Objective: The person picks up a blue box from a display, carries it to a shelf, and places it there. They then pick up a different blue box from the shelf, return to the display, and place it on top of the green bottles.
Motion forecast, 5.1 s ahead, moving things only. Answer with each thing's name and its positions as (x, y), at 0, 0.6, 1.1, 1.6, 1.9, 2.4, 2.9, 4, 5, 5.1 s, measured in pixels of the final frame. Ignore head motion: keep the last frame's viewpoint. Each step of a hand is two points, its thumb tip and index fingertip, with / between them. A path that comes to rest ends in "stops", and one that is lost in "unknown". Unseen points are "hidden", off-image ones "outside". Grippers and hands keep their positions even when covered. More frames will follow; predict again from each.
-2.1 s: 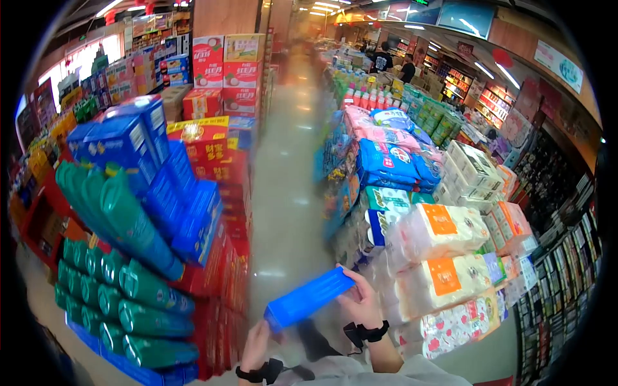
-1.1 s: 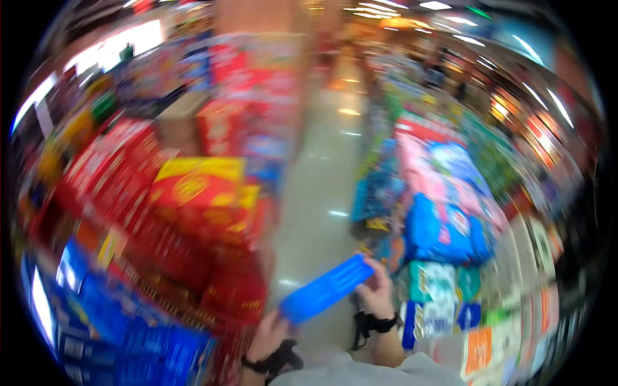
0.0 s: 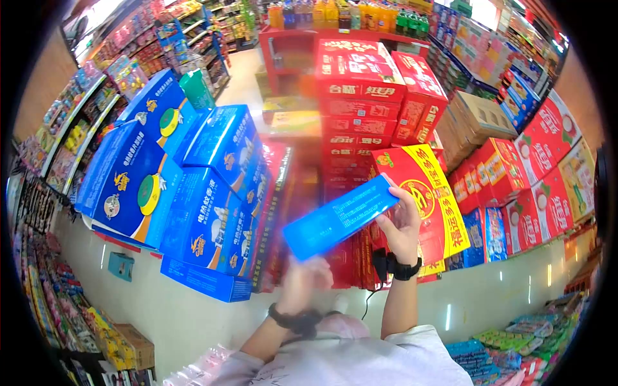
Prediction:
blue mosquito repellent box: (342, 218) (321, 155) (272, 152) (262, 151) (269, 148) (271, 156) (271, 156) hidden hidden hidden
left hand: (291, 254)/(325, 266) (295, 163)/(310, 166) (297, 180)/(298, 172) (293, 177)/(295, 170) (305, 179)/(312, 173) (357, 263)/(362, 257) (314, 339)/(324, 331) outside (91, 339)/(92, 336) (86, 335)/(87, 332)
right hand: (374, 218)/(389, 187) (347, 170)/(362, 155) (304, 154)/(311, 138) (286, 157)/(283, 142) (309, 167)/(310, 148) (346, 262)/(346, 252) (312, 349)/(318, 342) outside (74, 318)/(74, 319) (69, 312)/(69, 313)

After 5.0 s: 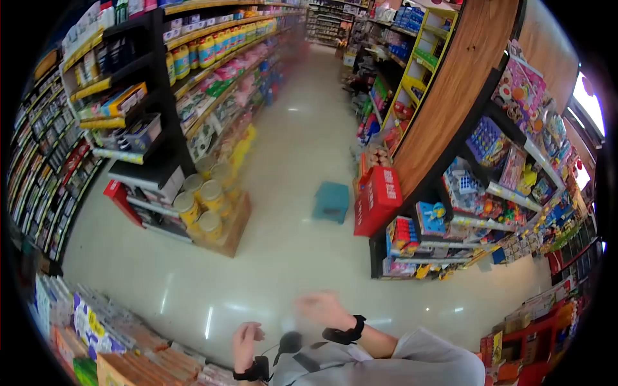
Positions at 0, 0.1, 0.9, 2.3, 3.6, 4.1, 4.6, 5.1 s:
left hand: (253, 325)/(261, 326) (250, 296)/(258, 298) (309, 117)/(311, 121) (337, 64)/(338, 66) (374, 48)/(374, 49) (384, 44)/(386, 46) stops
right hand: (300, 307)/(295, 301) (304, 272)/(298, 266) (348, 116)/(347, 116) (353, 69)/(353, 69) (382, 51)/(384, 50) (389, 43)/(395, 44) stops

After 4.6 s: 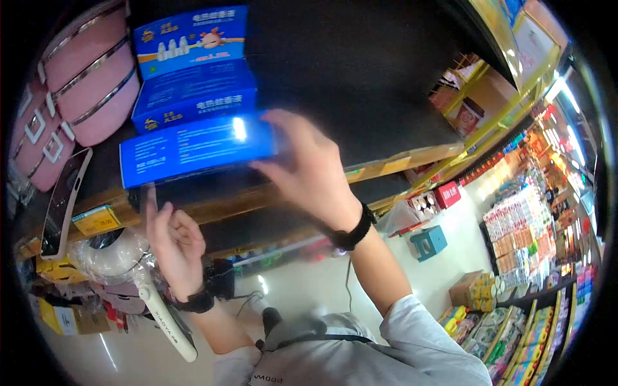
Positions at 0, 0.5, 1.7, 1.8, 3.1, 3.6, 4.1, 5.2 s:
blue mosquito repellent box: (199, 151) (224, 150) (425, 292) (428, 291) (493, 259) (510, 249) (514, 242) (520, 201)
left hand: (162, 205)/(156, 185) (187, 200)/(175, 186) (426, 283)/(422, 277) (421, 281)/(419, 277) (489, 239)/(486, 247) (510, 233)/(507, 239) (512, 228)/(510, 233) (520, 191)/(519, 195)
right hand: (265, 163)/(267, 117) (303, 129)/(315, 89) (453, 304)/(466, 289) (460, 307)/(473, 294) (507, 265)/(513, 262) (519, 256)/(524, 253) (521, 246)/(525, 244) (528, 205)/(529, 203)

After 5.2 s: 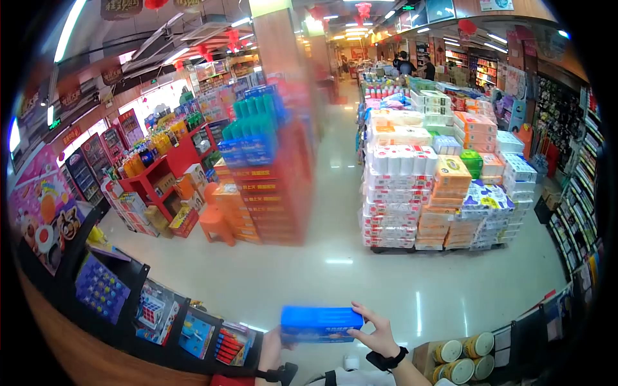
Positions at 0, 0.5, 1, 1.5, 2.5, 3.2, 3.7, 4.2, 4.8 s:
blue mosquito repellent box: (322, 324) (300, 255) (259, 202) (254, 178) (247, 127) stops
left hand: (278, 323)/(293, 328) (267, 262)/(276, 267) (236, 215)/(245, 216) (234, 190)/(240, 194) (238, 136)/(239, 138) (240, 140)/(240, 142) (247, 146)/(249, 146) (257, 148)/(259, 147) (252, 144)/(255, 145)
right hand: (349, 331)/(355, 308) (319, 258)/(323, 242) (274, 203)/(276, 190) (266, 176)/(268, 166) (254, 125)/(256, 118) stops

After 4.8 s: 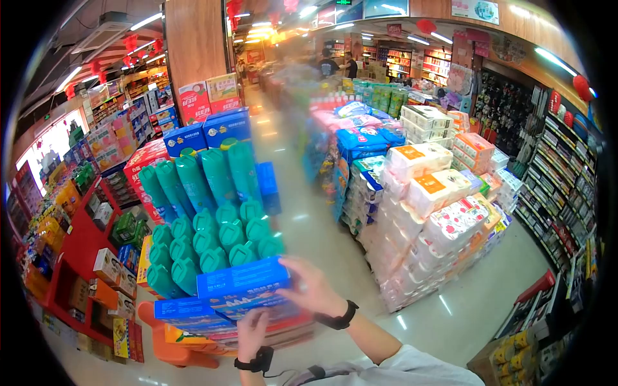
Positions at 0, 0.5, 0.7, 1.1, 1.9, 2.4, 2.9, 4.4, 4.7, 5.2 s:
left hand: (266, 314)/(270, 312) (250, 311)/(258, 311) (249, 313)/(256, 312) (253, 313)/(257, 310) (284, 334)/(287, 329) (262, 313)/(262, 305) (260, 310)/(262, 306) (252, 314)/(261, 314) (316, 331)/(322, 332) (475, 372)/(472, 373)
right hand: (282, 289)/(282, 259) (278, 292)/(280, 261) (276, 291)/(279, 259) (278, 291)/(286, 259) (433, 350)/(439, 336) (473, 375)/(472, 372) (474, 381)/(473, 377) (392, 368)/(391, 362) (410, 373)/(409, 367) (480, 383)/(478, 381)

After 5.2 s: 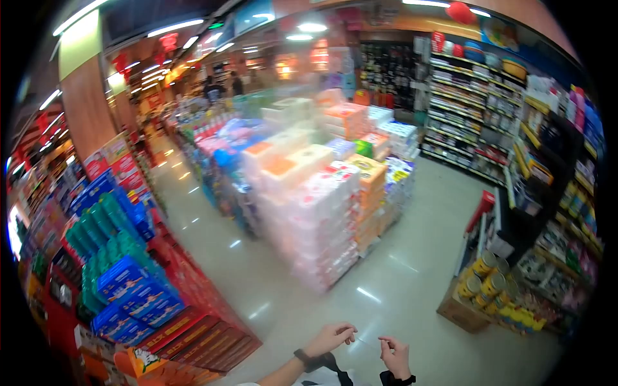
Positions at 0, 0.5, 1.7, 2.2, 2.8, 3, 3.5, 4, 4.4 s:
left hand: (353, 330)/(356, 332) (457, 327)/(456, 330) unknown
right hand: (383, 341)/(380, 338) (480, 368)/(482, 363) unknown

